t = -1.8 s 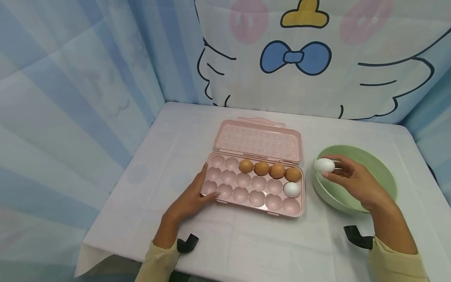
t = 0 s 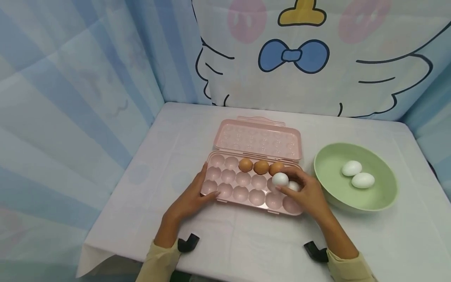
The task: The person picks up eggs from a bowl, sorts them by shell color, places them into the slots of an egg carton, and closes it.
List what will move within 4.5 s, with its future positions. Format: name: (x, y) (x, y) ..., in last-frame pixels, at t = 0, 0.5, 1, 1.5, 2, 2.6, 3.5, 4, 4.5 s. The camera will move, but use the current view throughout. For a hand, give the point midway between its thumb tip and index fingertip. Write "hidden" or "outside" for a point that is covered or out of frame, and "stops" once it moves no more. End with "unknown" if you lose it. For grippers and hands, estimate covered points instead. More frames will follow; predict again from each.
white egg: (352, 168) (352, 168) (352, 168) (352, 168) (352, 168) (352, 168) (352, 168) (344, 165) (323, 177)
right hand: (279, 179) (279, 181) (279, 181) (280, 182) (283, 179) (333, 168) (349, 155) (342, 155) (323, 165)

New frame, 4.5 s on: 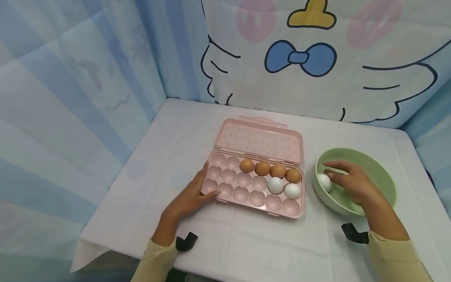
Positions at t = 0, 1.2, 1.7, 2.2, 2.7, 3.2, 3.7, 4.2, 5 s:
white egg: (324, 182) (326, 181) (326, 173) (327, 169) (292, 169) (260, 181) stops
right hand: (324, 169) (325, 180) (324, 172) (324, 165) (292, 166) (258, 181) (260, 181) (260, 181) (274, 177)

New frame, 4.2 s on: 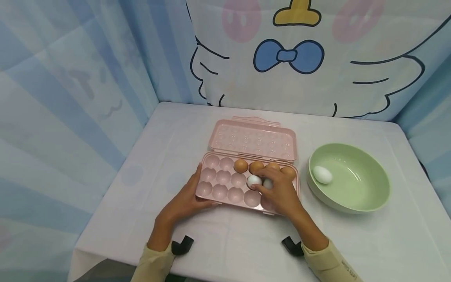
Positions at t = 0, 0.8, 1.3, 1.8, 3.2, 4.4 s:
white egg: (322, 175) (322, 175) (322, 175) (351, 188) (321, 172) (251, 175)
right hand: (254, 181) (267, 176) (336, 166) (344, 171) (317, 168) (252, 172)

